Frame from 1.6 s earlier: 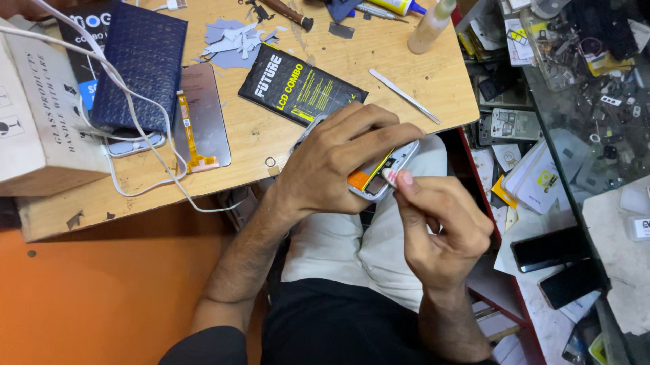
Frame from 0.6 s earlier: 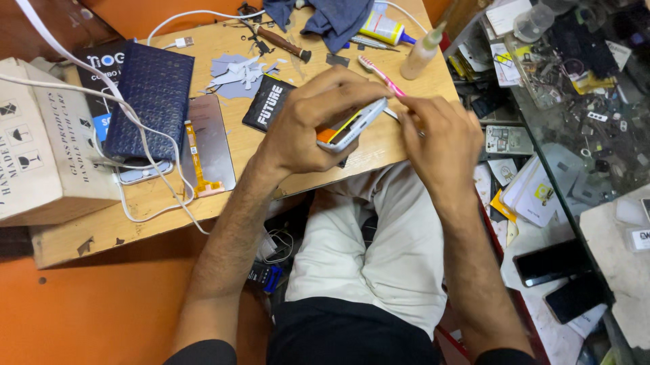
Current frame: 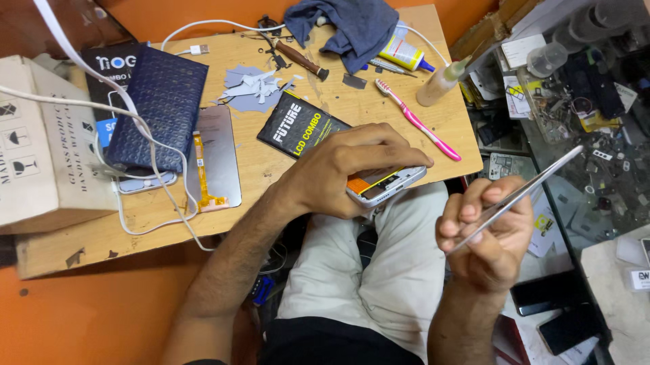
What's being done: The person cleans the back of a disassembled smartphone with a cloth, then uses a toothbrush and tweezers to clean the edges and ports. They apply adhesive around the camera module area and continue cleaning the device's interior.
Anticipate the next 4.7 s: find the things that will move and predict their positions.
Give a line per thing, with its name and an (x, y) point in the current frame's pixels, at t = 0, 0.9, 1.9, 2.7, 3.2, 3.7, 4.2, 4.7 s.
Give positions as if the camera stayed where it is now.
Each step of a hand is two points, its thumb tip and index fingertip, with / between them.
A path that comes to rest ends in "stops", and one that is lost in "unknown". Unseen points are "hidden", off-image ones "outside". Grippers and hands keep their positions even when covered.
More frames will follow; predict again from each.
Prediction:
metal tweezers: (516, 199) (495, 221) (492, 225) (483, 240) (475, 244) (481, 243) (477, 243) (473, 244)
right hand: (475, 230)/(492, 199) (426, 202)/(467, 195) (425, 209)/(466, 203) (419, 205)/(451, 210) (409, 210)/(441, 214) (413, 215)/(455, 215) (411, 211)/(449, 214) (405, 212)/(446, 216)

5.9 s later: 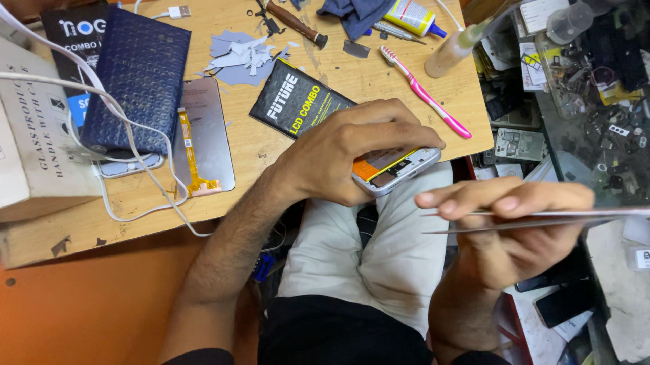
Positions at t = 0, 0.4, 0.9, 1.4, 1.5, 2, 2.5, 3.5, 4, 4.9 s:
white disassembled smartphone: (386, 164) (385, 161) (388, 176) (391, 304) (391, 293) (391, 274) (403, 126) (392, 157) (395, 160) (383, 162)
metal tweezers: (538, 218) (466, 130) (438, 112) (426, 111) (426, 111) (408, 111) (510, 127) (556, 186) (543, 190) (493, 184)
left hand: (393, 183)/(435, 144) (401, 180)/(438, 139) (408, 192)/(446, 155) (426, 309)/(442, 285) (422, 304)/(436, 280) (409, 275)/(434, 256) (428, 146)/(445, 114) (411, 164)/(437, 140) (412, 168)/(438, 141) (411, 162)/(428, 141)
right hand: (475, 203)/(516, 193) (461, 160)/(468, 139) (454, 140)/(463, 126) (436, 228)/(431, 210) (427, 249)/(416, 228) (426, 139)/(436, 121) (485, 161)/(483, 128) (452, 173)/(491, 174) (444, 168)/(475, 171) (417, 161)/(460, 169)

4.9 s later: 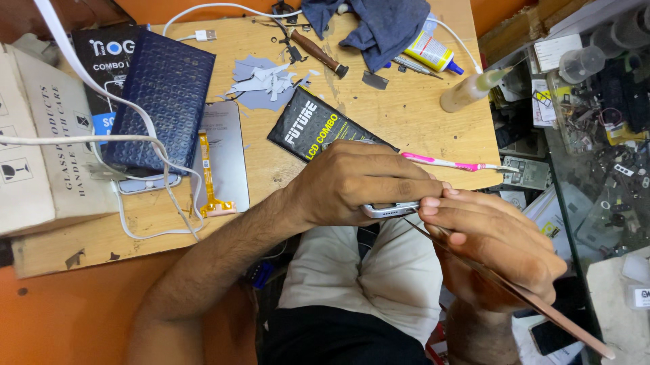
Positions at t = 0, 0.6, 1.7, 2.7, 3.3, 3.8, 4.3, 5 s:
white disassembled smartphone: (388, 208) (383, 204) (382, 204) (378, 197) (382, 198) (384, 199) (378, 199) (376, 197)
metal tweezers: (503, 282) (502, 258) (519, 267) (507, 229) (531, 229) (527, 254) (495, 264) (490, 230)
left hand: (417, 209)/(435, 193) (412, 207)/(430, 188) (410, 205)/(424, 193) (407, 205)/(421, 182) (407, 205)/(426, 185) (410, 208)/(432, 190) (410, 204)/(424, 190) (407, 203)/(421, 184)
right hand: (424, 216)/(467, 232) (420, 219)/(450, 228) (425, 220)/(462, 229) (425, 209)/(471, 203) (443, 213)/(488, 207) (430, 215)/(474, 219) (415, 216)/(438, 216) (417, 211)/(462, 210)

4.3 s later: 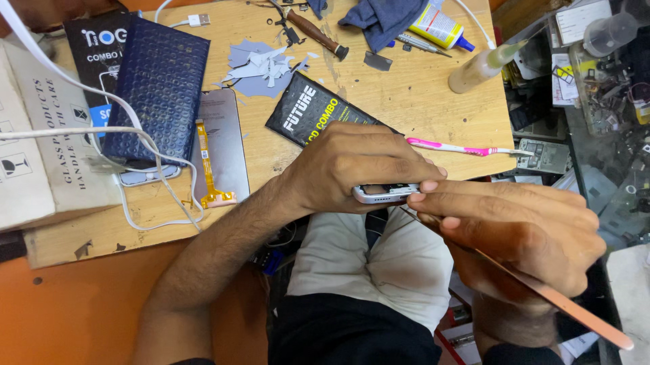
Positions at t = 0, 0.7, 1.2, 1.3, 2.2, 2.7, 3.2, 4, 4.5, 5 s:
white disassembled smartphone: (384, 190) (382, 188) (385, 187) (387, 187) (385, 187) (392, 185) (404, 192) (429, 74) (432, 69) (437, 141)
metal tweezers: (510, 271) (502, 231) (513, 219) (518, 224) (502, 231) (527, 207) (435, 128) (435, 122) (433, 111) (523, 164)
black LCD combo packet: (329, 120) (329, 120) (329, 120) (329, 120) (329, 120) (329, 120) (329, 120) (297, 143) (303, 137) (314, 126)
left hand: (417, 195)/(433, 180) (414, 194)/(429, 174) (414, 193)/(431, 172) (414, 194)/(434, 174) (415, 194)/(431, 171) (416, 193)/(429, 172) (429, 208)/(458, 181) (326, 170)/(309, 167) (331, 173)/(317, 165) (345, 207)/(330, 172)
right hand: (422, 210)/(447, 210) (425, 203)/(473, 203) (440, 203)/(489, 193) (443, 202)/(495, 194) (432, 204)/(481, 201) (482, 190)/(520, 185) (431, 141)/(413, 162) (425, 102)/(441, 82) (426, 92)/(453, 64) (443, 163)/(438, 132)

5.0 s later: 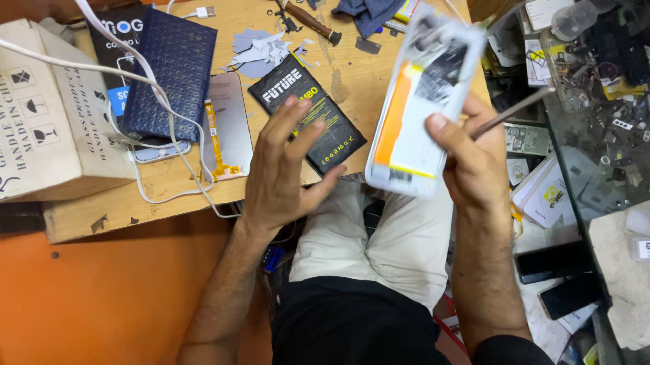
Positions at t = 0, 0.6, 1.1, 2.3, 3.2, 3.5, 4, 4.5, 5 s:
white disassembled smartphone: (425, 103) (365, 193) (360, 164) (369, 162) (365, 158) (362, 156) (360, 158) (356, 159) (405, 179)
metal tweezers: (503, 116) (451, 165) (443, 201) (495, 238) (543, 149) (536, 145) (551, 148) (524, 137) (476, 148)
left hand: (343, 168)/(329, 129) (401, 190)/(371, 146) (401, 170)/(339, 143) (369, 160)/(350, 158) (408, 166)/(345, 157) (415, 168)/(343, 157) (414, 170)/(341, 157) (408, 170)/(336, 158) (430, 174)/(424, 128)
right hand: (431, 121)/(426, 96) (423, 198)/(388, 165) (395, 186)/(402, 153) (423, 195)/(438, 201) (515, 161)/(519, 155) (502, 156)/(514, 143) (519, 150)/(525, 145) (496, 138)/(506, 136) (452, 133)/(473, 143)

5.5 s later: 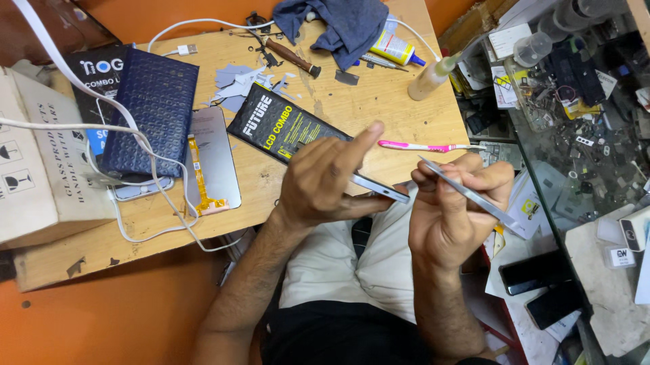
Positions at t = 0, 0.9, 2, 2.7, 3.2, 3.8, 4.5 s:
white disassembled smartphone: (374, 185) (336, 171) (358, 191) stops
metal tweezers: (471, 197) (480, 181) (436, 276) (449, 261) (447, 245) (453, 237) (437, 264)
left hand: (403, 201)/(373, 127) (386, 183)/(333, 129) (400, 193)/(354, 173) (378, 196)/(348, 172) (376, 197)/(347, 169) (375, 199)/(349, 167) (369, 182)/(352, 167)
right hand: (445, 177)/(465, 178) (437, 161)/(465, 161) (383, 229)/(419, 241) (377, 221)/(416, 233) (387, 218)/(435, 221) (409, 223)/(451, 213) (368, 222)/(408, 227)

